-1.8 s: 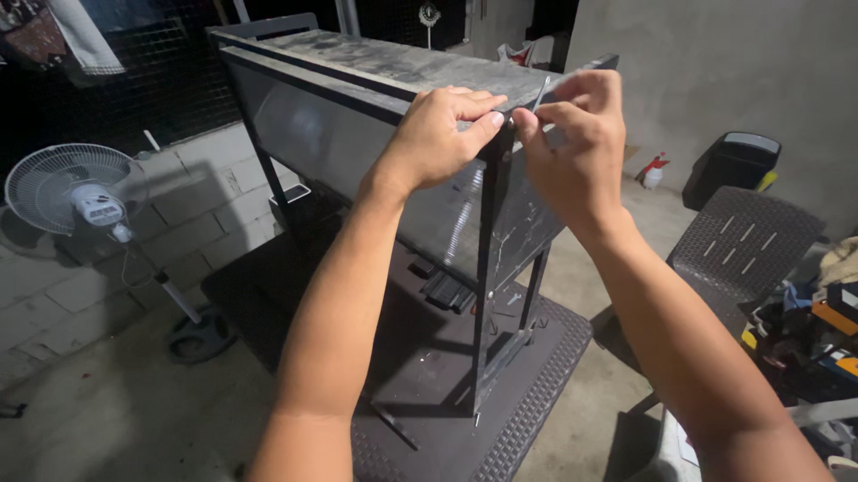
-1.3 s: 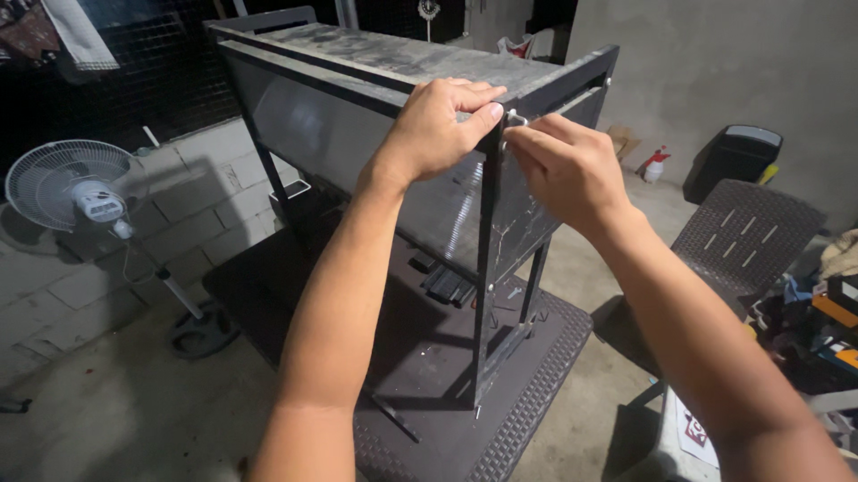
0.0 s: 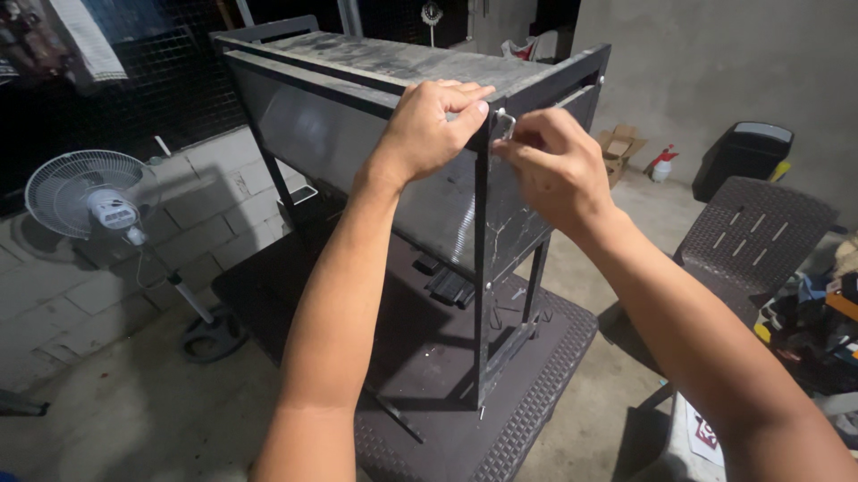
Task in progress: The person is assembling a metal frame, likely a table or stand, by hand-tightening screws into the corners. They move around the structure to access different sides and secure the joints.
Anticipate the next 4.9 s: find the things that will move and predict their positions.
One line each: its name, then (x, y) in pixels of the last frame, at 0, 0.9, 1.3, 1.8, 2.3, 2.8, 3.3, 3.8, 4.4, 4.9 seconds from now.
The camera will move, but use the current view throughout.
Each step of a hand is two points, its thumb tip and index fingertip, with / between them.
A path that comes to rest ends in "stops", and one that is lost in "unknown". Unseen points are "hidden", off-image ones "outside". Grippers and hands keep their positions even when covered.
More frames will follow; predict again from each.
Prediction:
silver L-shaped hex key: (511, 127) (487, 124) (515, 120) (532, 77) (501, 119) (516, 120) (509, 135) (514, 123) (533, 81) (502, 119)
right hand: (498, 147)/(499, 145) (505, 132)/(499, 127) (516, 147)/(505, 135) (526, 92)/(523, 81) (500, 143)/(492, 136) (515, 122)/(528, 103) (525, 122)/(506, 101) (504, 142)/(499, 129) (526, 102)/(518, 90) (501, 131)/(495, 123)

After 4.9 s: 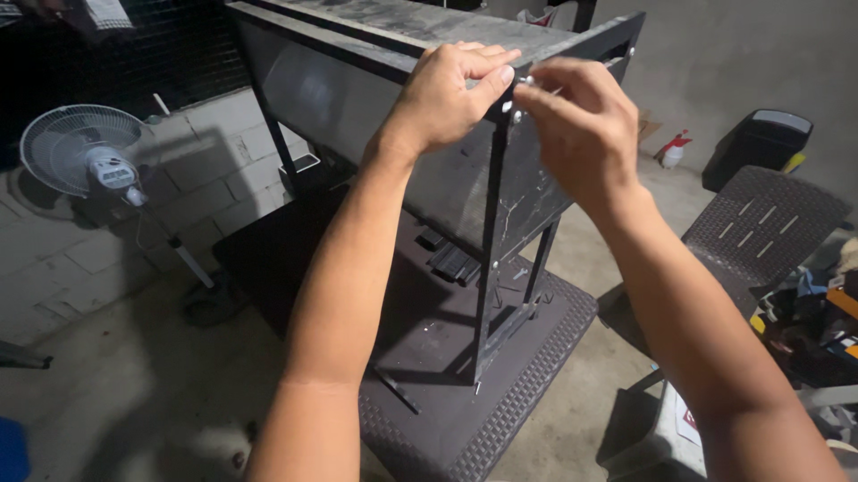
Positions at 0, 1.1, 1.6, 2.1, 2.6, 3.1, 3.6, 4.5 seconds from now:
silver L-shaped hex key: (524, 80) hidden (564, 95) (528, 288) hidden hidden hidden hidden
small silver bolt: (519, 79) (524, 82) (536, 84) (509, 276) hidden hidden hidden hidden
right hand: (521, 94)/(516, 84) (525, 91)/(539, 71) (548, 95)/(563, 93) (511, 284)/(520, 278) (476, 392)/(480, 385) (473, 426)/(478, 429) (487, 429)/(489, 420) (445, 411)/(446, 406)

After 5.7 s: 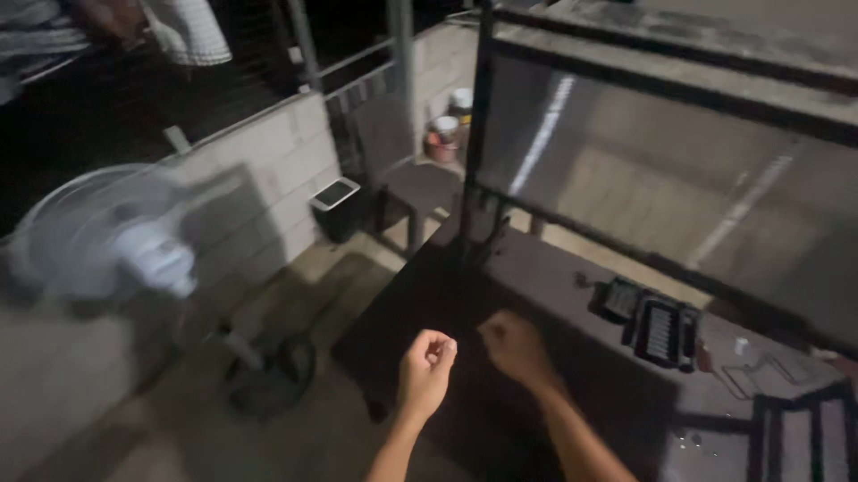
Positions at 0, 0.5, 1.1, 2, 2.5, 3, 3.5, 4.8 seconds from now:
small silver bolt: hidden hidden outside outside outside hidden hidden (591, 10)
left hand: (451, 340)/(448, 348) (441, 304)/(454, 298) (473, 103)/(467, 107) (567, 30)/outside outside (565, 19)/outside (560, 12)/outside (577, 18)/outside
right hand: (480, 326)/(486, 325) (409, 240)/(414, 239) (505, 141)/(508, 144) outside outside outside/(555, 5) (561, 35)/(569, 19) (580, 23)/(577, 35)

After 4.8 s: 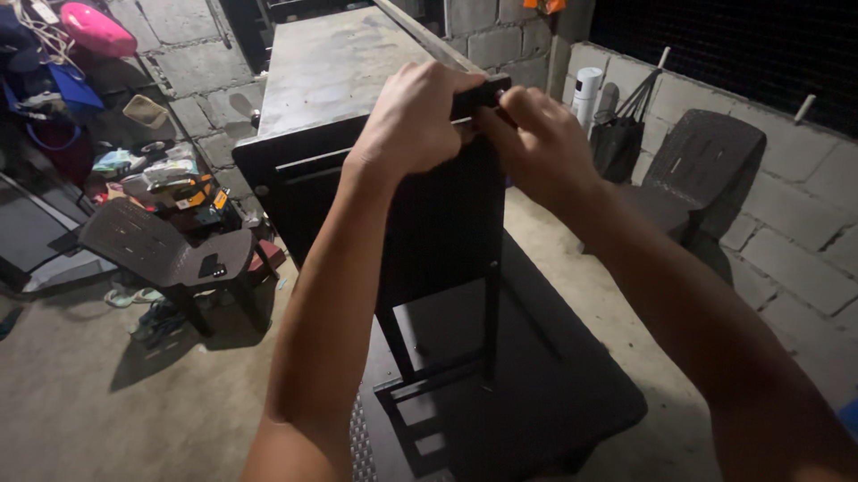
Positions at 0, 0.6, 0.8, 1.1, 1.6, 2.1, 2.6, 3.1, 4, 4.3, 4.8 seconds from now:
silver L-shaped hex key: hidden (523, 85) (523, 79) (520, 90) (516, 108) (516, 101) hidden hidden hidden hidden (514, 111)
left hand: (470, 129)/(487, 80) (476, 140)/(483, 72) (471, 139)/(485, 79) (456, 125)/(484, 101) (460, 122)/(493, 93) (476, 120)/(479, 73) (461, 119)/(478, 96) (450, 117)/(490, 82) (452, 127)/(478, 94) (450, 124)/(480, 90) (442, 122)/(478, 78)
right hand: (482, 123)/(496, 122) (532, 85)/(539, 70) (528, 71)/(526, 55) (497, 96)/(496, 89) (494, 145)/(495, 135) (524, 109)/(529, 107) (491, 94)/(495, 85) (490, 129)/(494, 117) (484, 97)/(496, 105) (484, 124)/(476, 111) (507, 129)/(513, 138)

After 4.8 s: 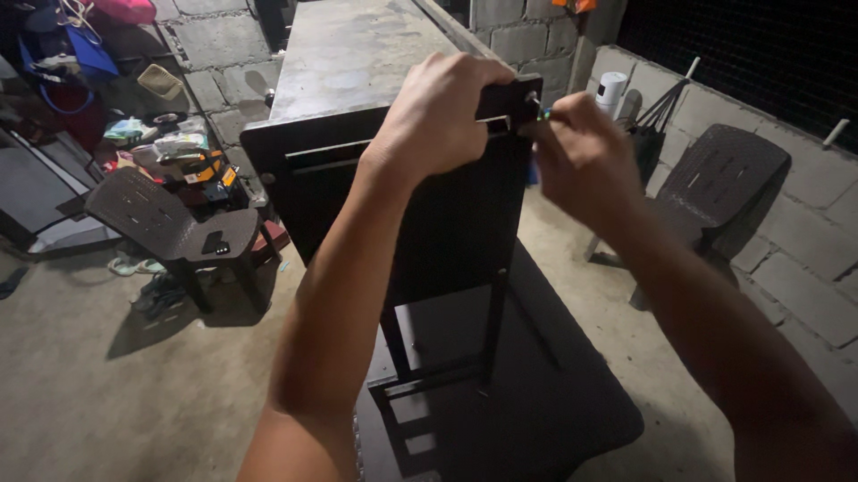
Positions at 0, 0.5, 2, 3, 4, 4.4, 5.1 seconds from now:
silver L-shaped hex key: (542, 112) hidden hidden hidden (546, 110) (562, 95) (554, 108)
left hand: (467, 119)/(508, 77) (469, 125)/(511, 85) (477, 120)/(510, 87) (485, 122)/(518, 82) (484, 123)/(517, 89) (485, 134)/(515, 91) (509, 152)/(520, 90)
right hand: (532, 131)/(538, 140) (523, 100)/(528, 95) (529, 105)/(534, 92) (559, 112)/(565, 106) (526, 152)/(534, 130) (544, 108)/(563, 107) (525, 129)/(520, 110)

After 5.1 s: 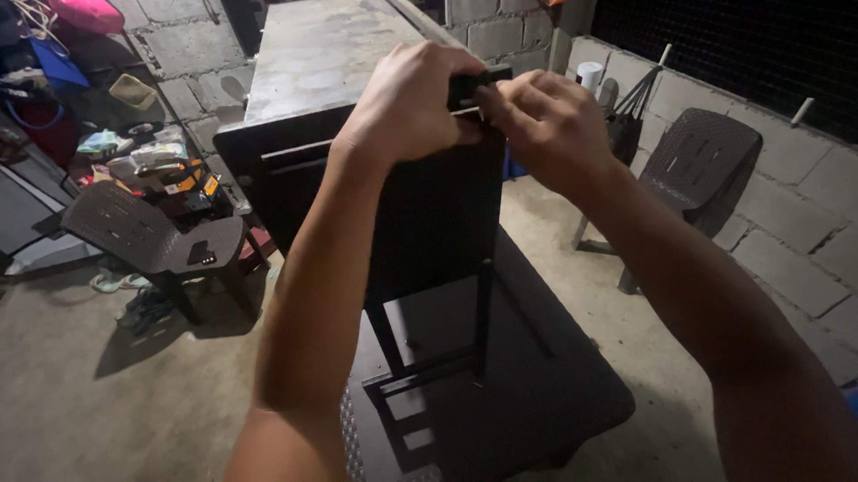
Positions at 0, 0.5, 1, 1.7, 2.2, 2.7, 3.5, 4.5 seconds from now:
silver L-shaped hex key: (513, 86) (508, 96) hidden hidden (538, 138) (525, 275) hidden hidden
small silver bolt: hidden (503, 87) hidden hidden (510, 111) (510, 257) hidden hidden
left hand: (474, 133)/(478, 71) (478, 134)/(478, 71) (480, 134)/(482, 69) (479, 136)/(486, 77) (477, 131)/(474, 81) (521, 264)/(514, 253) (466, 430)/(455, 421) (480, 410)/(471, 413)
right hand: (487, 110)/(480, 90) (479, 137)/(491, 113) (503, 93)/(503, 76) (504, 96)/(513, 82) (510, 121)/(526, 109) (509, 268)/(517, 264) (470, 394)/(470, 390) (487, 402)/(483, 403)

